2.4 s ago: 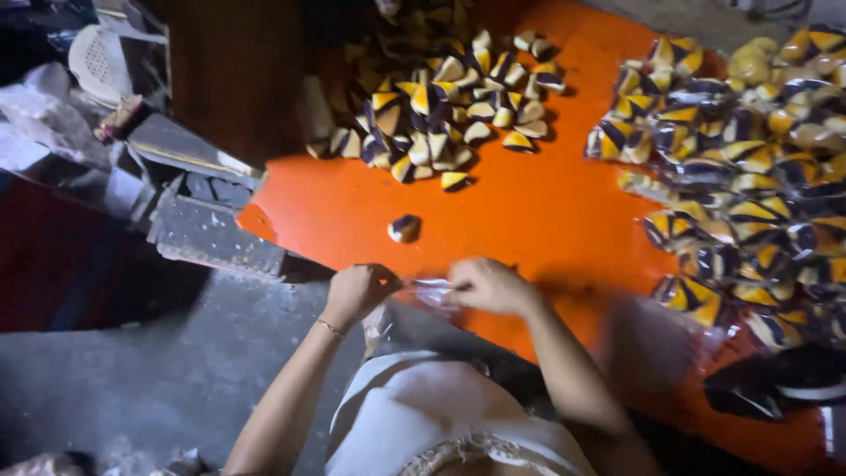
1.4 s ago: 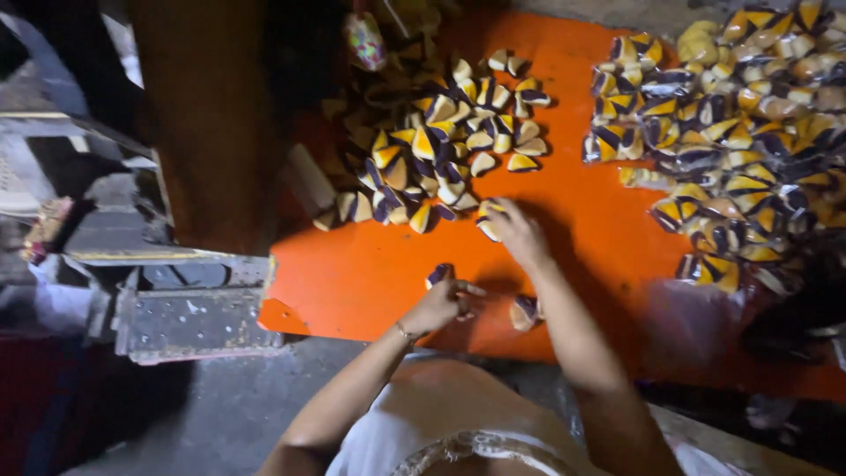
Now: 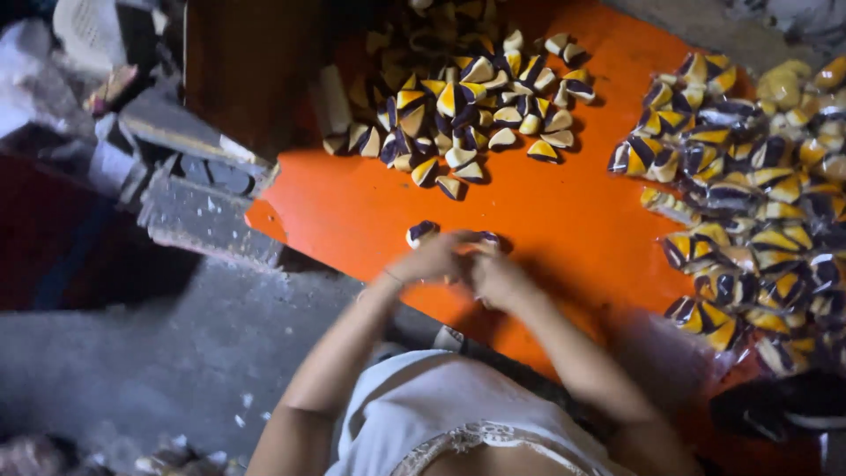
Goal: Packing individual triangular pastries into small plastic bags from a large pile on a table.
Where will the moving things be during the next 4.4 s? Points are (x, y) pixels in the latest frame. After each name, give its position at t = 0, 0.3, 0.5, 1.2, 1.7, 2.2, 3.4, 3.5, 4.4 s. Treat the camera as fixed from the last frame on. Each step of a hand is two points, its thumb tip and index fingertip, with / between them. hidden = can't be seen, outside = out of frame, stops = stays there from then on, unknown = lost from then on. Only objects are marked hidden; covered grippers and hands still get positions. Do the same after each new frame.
small clear plastic bag: (465, 264) (435, 241) (399, 228) (368, 217) (407, 223) (458, 289) (345, 191) (348, 189) (473, 259)
purple and yellow triangular pastry: hidden (411, 261) (381, 246) (343, 227) (391, 245) (458, 321) (313, 220) (313, 217) (462, 282)
purple and yellow triangular pastry: (542, 151) (542, 151) (542, 151) (518, 156) (500, 160) (441, 277) (321, 188) (323, 184) (475, 258)
purple and yellow triangular pastry: hidden hidden hidden hidden hidden hidden (465, 153) (448, 172) (475, 236)
left hand: (470, 262)/(468, 240) (431, 224)/(415, 200) (396, 216)/(406, 236) (353, 203)/(357, 212) (389, 213)/(393, 220) (477, 289)/(469, 280) (327, 184)/(336, 192) (329, 179)/(339, 187) (486, 262)/(481, 233)
right hand: (457, 272)/(452, 253) (420, 272)/(423, 261) (391, 272)/(393, 248) (493, 121)/(505, 118) (493, 175)/(501, 151) (465, 281)/(455, 267) (458, 174)/(462, 157) (458, 180)/(455, 173) (493, 282)/(515, 266)

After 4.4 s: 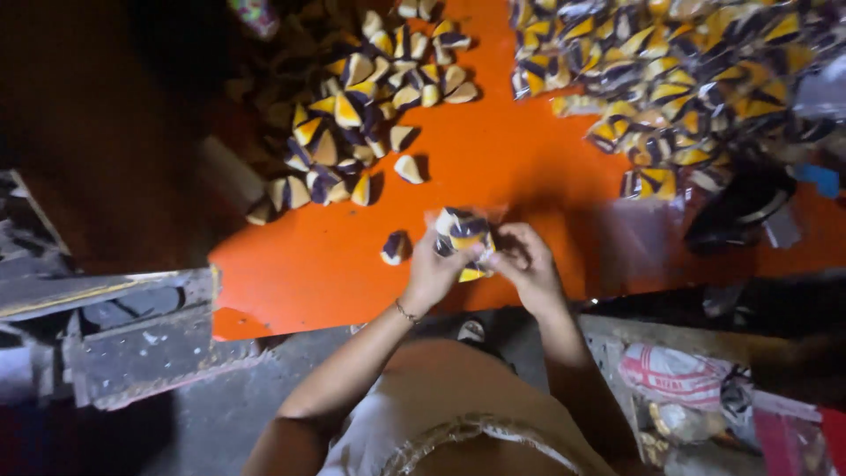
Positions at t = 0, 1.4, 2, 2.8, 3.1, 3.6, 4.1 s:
small clear plastic bag: (465, 243) (508, 245) (497, 305) (623, 316) (655, 304) (700, 270) (652, 259)
purple and yellow triangular pastry: (472, 270) (501, 275) hidden hidden hidden (700, 278) (642, 267)
purple and yellow triangular pastry: (461, 239) (487, 256) hidden hidden hidden hidden hidden
purple and yellow triangular pastry: (456, 222) (485, 234) hidden hidden hidden hidden hidden
left hand: (484, 241)/(460, 217) (493, 234)/(489, 235) (486, 297)/(482, 291) (645, 305)/(633, 309) (647, 300)/(654, 286) (696, 254)/(712, 234) (637, 230)/(632, 225)
right hand: (492, 252)/(501, 227) (557, 246)/(603, 233) (486, 299)/(492, 292) (621, 314)/(613, 316) (671, 284)/(684, 287) (708, 247)/(711, 246) (666, 263)/(677, 233)

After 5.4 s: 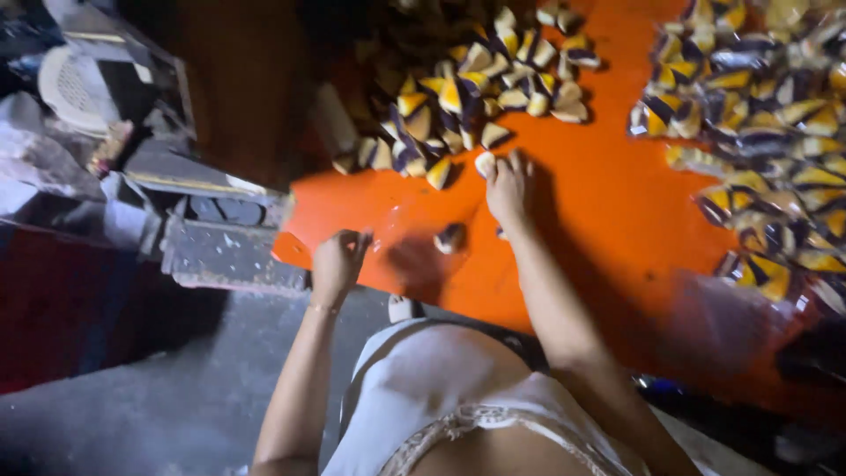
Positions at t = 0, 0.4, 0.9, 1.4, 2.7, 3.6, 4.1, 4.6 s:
small clear plastic bag: (390, 238) (371, 235) (443, 212) (515, 289) (393, 222) (436, 253) (387, 286) (396, 211)
purple and yellow triangular pastry: (486, 164) (495, 138) (501, 214) (508, 313) (373, 250) (419, 282) (377, 318) (379, 242)
purple and yellow triangular pastry: hidden hidden hidden hidden (553, 139) (402, 244) (352, 284) (366, 201)
purple and yellow triangular pastry: hidden hidden hidden hidden hidden hidden (514, 81) (504, 173)
left hand: (368, 233)/(373, 244) (335, 228)/(357, 220) (459, 235)/(478, 216) (515, 269)/(520, 277) (379, 215)/(380, 222) (425, 245)/(423, 240) (366, 289)/(367, 276) (375, 206)/(382, 199)
right hand: (482, 168)/(496, 159) (481, 137)/(501, 134) (448, 241)/(451, 237) (519, 325)/(518, 301) (531, 153)/(559, 131) (449, 224)/(453, 195) (505, 99)/(507, 83) (494, 175)/(508, 159)

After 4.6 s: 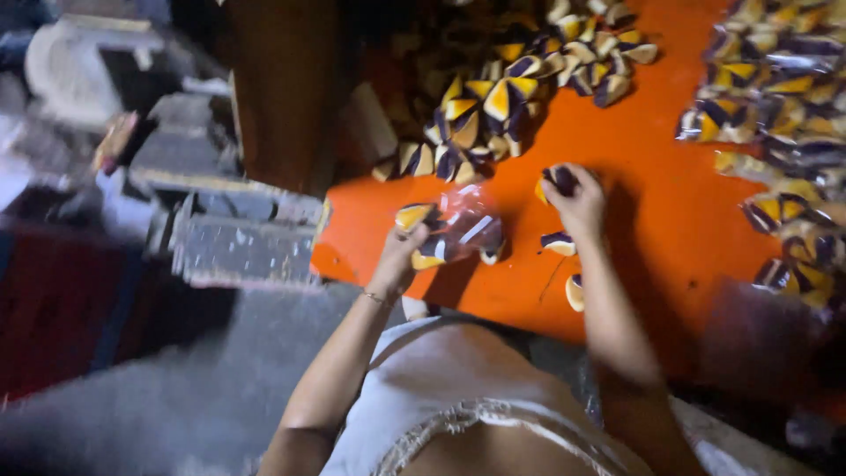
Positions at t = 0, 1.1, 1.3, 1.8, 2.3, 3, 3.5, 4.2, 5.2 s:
small clear plastic bag: (447, 227) (697, 351) (678, 415) (683, 451) (641, 410) (732, 411) (789, 411) (795, 398) hidden
purple and yellow triangular pastry: (427, 258) (686, 379) (690, 438) hidden hidden hidden hidden hidden hidden
purple and yellow triangular pastry: (415, 217) (663, 329) (652, 418) hidden hidden hidden hidden hidden hidden
purple and yellow triangular pastry: (555, 184) (692, 349) (678, 419) hidden hidden hidden hidden hidden hidden
left hand: (428, 224)/(429, 213) (680, 368)/(663, 317) (687, 405)/(681, 387) (703, 428)/(684, 424) (671, 418)/(675, 418) (662, 407)/(652, 397) (789, 375)/(801, 370) (781, 365)/(793, 365) (557, 320)/(546, 326)
right hand: (544, 186)/(559, 169) (707, 360)/(707, 357) (698, 409)/(706, 404) (707, 464)/(705, 467) (650, 390)/(666, 379) (643, 396)/(630, 397) outside (810, 400)/(821, 383) (611, 322)/(606, 317)

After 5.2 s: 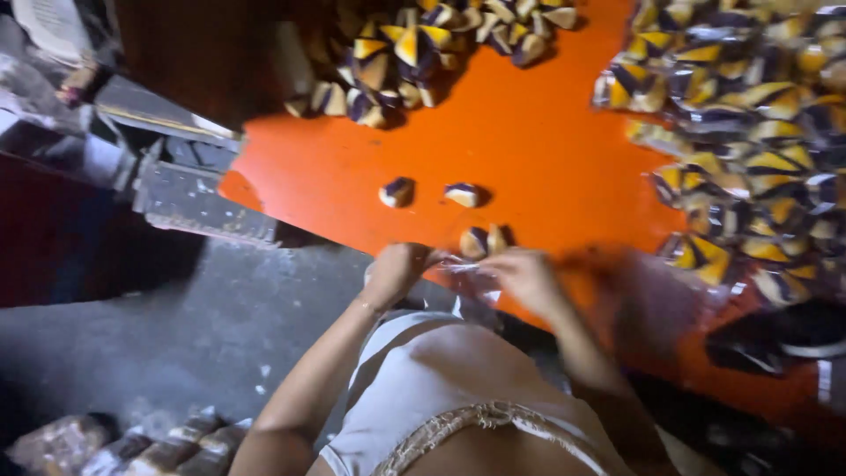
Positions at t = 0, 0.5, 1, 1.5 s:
small clear plastic bag: (463, 275) (332, 220) (324, 206) (371, 215)
purple and yellow triangular pastry: (461, 194) (436, 167) (426, 78) (460, 89)
left hand: (439, 250)/(435, 261) (299, 215)/(316, 207) (296, 201)/(312, 195) (329, 212)/(350, 209)
right hand: (499, 262)/(493, 256) (429, 170)/(446, 153) (418, 93)/(427, 67) (450, 109)/(458, 85)

